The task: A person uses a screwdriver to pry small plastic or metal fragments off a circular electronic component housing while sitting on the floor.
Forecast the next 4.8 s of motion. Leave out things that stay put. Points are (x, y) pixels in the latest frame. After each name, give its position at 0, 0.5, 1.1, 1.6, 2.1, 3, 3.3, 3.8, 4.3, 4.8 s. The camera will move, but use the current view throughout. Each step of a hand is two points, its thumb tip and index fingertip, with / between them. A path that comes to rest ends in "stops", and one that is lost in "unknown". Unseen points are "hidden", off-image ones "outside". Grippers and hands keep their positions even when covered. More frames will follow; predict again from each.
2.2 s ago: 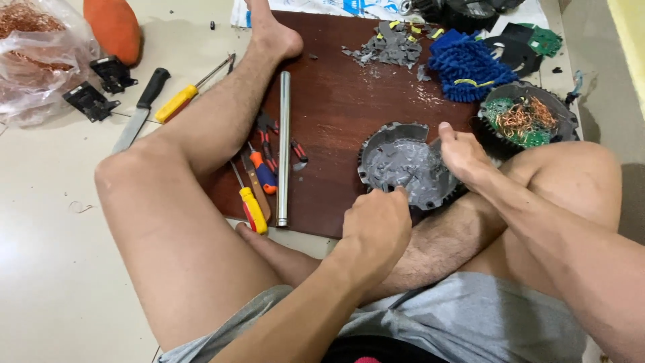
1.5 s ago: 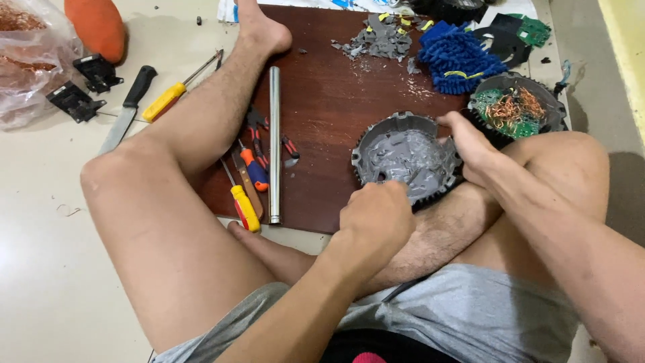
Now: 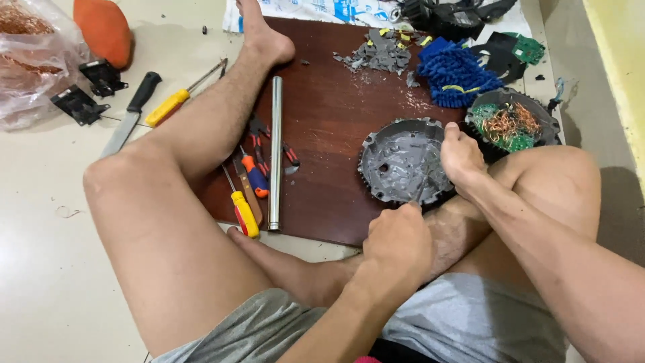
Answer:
screwdriver with dark metal shaft: (419, 194) (421, 188) hidden hidden (419, 191) hidden hidden hidden (404, 189) (410, 197)
left hand: (415, 229)/(413, 226) (416, 215)/(411, 214) (426, 225)/(422, 217) (432, 235)/(423, 228) (415, 225)/(408, 216) (414, 227)/(411, 224) (413, 235)/(410, 230) (411, 213)/(405, 217) (402, 221)/(394, 220) (399, 228)/(397, 220)
right hand: (454, 122)/(451, 137) (451, 129)/(451, 149) (453, 128)/(451, 143) (456, 124)/(453, 138) (460, 125)/(455, 141) (449, 127)/(448, 141) (450, 127)/(446, 141) (445, 128)/(442, 142) (437, 129)/(429, 139) (436, 128)/(432, 139)

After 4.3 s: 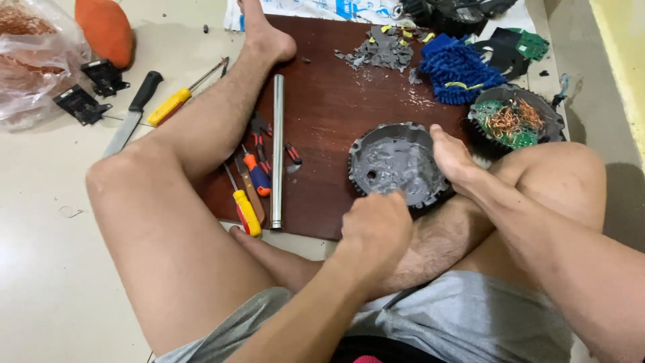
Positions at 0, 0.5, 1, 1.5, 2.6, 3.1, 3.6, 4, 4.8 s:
round finned housing with gray coating: (398, 167) (397, 167) (396, 170) (396, 176) (389, 178) (390, 176) (391, 174) stops
screwdriver with dark metal shaft: (403, 188) (409, 195) (412, 192) (403, 190) (403, 195) (402, 204) (397, 199) (393, 206) (398, 203)
left hand: (401, 219)/(393, 219) (398, 227)/(396, 219) (403, 215)/(399, 210) (390, 220)/(387, 218) (392, 220)/(394, 216) (391, 221)/(388, 221) (392, 223)/(394, 215) (387, 225)/(389, 213) (394, 226)/(397, 212)
right hand: (436, 126)/(428, 136) (435, 126)/(430, 137) (432, 128)/(430, 136) (425, 131)/(420, 143) (417, 133)/(421, 140) (418, 131)/(417, 139) (424, 126)/(421, 140) stops

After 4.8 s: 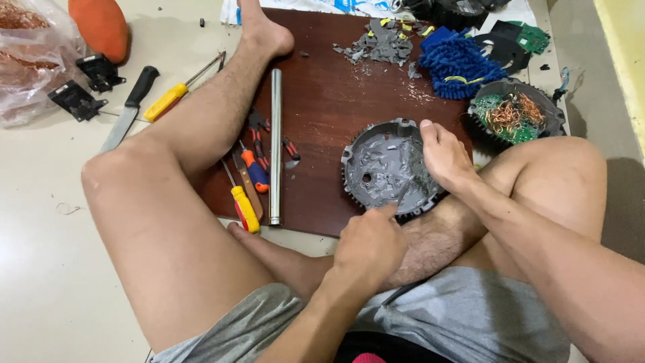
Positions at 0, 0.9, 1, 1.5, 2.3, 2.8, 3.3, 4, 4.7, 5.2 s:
screwdriver with dark metal shaft: (398, 200) (401, 203) (390, 188) (385, 181) (396, 195) (390, 184) (393, 195) (394, 193) (387, 197) (387, 195)
left hand: (394, 223)/(397, 209) (390, 236)/(384, 224) (389, 230)/(375, 226) (375, 214)/(371, 201) (376, 216)/(375, 210) (373, 213)/(372, 208) (389, 199)/(395, 191) (380, 224)/(379, 222) (378, 227)/(378, 224) (380, 231)/(377, 227)
right hand: (427, 121)/(425, 132) (420, 126)/(418, 130) (420, 126)/(419, 130) (418, 127)/(414, 141) (416, 128)/(413, 139) (417, 128)/(416, 135) (416, 127)/(412, 138) (418, 126)/(417, 135) (432, 122)/(429, 129) (424, 128)/(418, 135)

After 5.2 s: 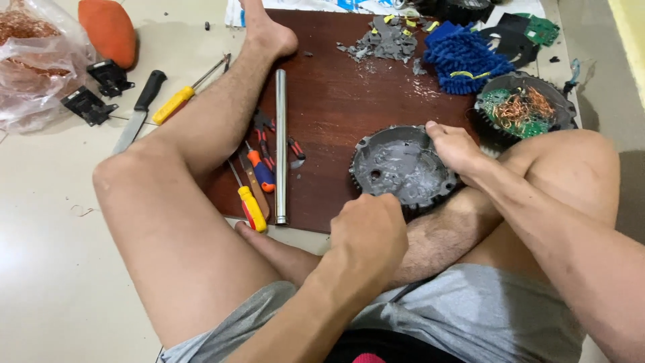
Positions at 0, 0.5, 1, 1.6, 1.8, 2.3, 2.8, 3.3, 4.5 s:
screwdriver with dark metal shaft: (393, 192) (402, 189) (405, 183) (404, 182) (390, 192) (387, 202) (390, 202) (388, 193) (409, 187)
left hand: (386, 227)/(383, 224) (402, 221)/(395, 219) (406, 209)/(401, 214) (396, 209)/(393, 206) (373, 217)/(377, 207) (379, 226)/(381, 209) (381, 235)/(381, 220) (377, 206)/(383, 201) (407, 209)/(405, 205)
right hand: (430, 123)/(425, 130) (431, 125)/(421, 132) (433, 124)/(419, 133) (442, 131)/(428, 138) (439, 119)/(445, 133) (424, 121)/(424, 128) (423, 122)/(423, 132) (425, 125)/(426, 129) (435, 122)/(429, 131)

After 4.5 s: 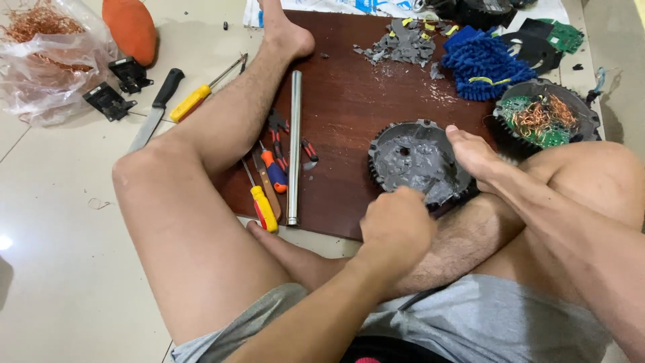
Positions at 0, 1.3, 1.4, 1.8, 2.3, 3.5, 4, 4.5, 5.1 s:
round finned housing with gray coating: (419, 165) (414, 164) (413, 163) (418, 161) (419, 157) (415, 161) stops
screwdriver with dark metal shaft: (424, 193) (421, 206) (420, 205) (415, 206) (406, 203) (415, 200) (409, 197) (417, 201) (417, 196)
larger gray coating fragment: hidden hidden hidden (434, 163) (437, 166) (447, 78) stops
left hand: (421, 214)/(419, 210) (415, 214)/(422, 207) (417, 212)/(418, 204) (410, 216)/(409, 208) (399, 213)/(401, 203) (407, 222)/(408, 216) (396, 220)/(397, 219) (417, 233)/(410, 220) (411, 201)/(418, 205)
right hand: (451, 128)/(444, 136) (455, 128)/(451, 142) (455, 129)/(455, 144) (448, 194)/(430, 154) (445, 184)/(430, 155) (446, 121)/(448, 131) (447, 122)/(444, 139) (441, 120)/(439, 132) (448, 121)/(439, 135)

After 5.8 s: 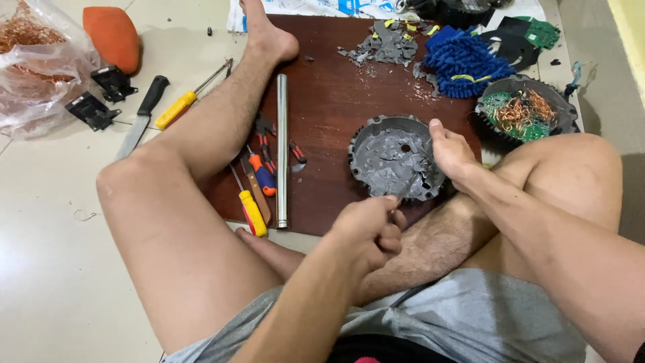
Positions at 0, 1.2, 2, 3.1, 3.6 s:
screwdriver with dark metal shaft: (399, 201) (382, 204) (383, 202) (404, 180) hidden
small gray coating fragment: hidden (436, 135) (436, 96) stops
left hand: (393, 199)/(395, 205) (380, 223)/(379, 204) (380, 221)/(378, 203) (401, 207)/(393, 200) (414, 211)/(409, 203)
right hand: (434, 121)/(428, 135) (436, 133)/(440, 133) (432, 157)/(435, 156) (435, 143)/(437, 134) (436, 154)/(439, 142)

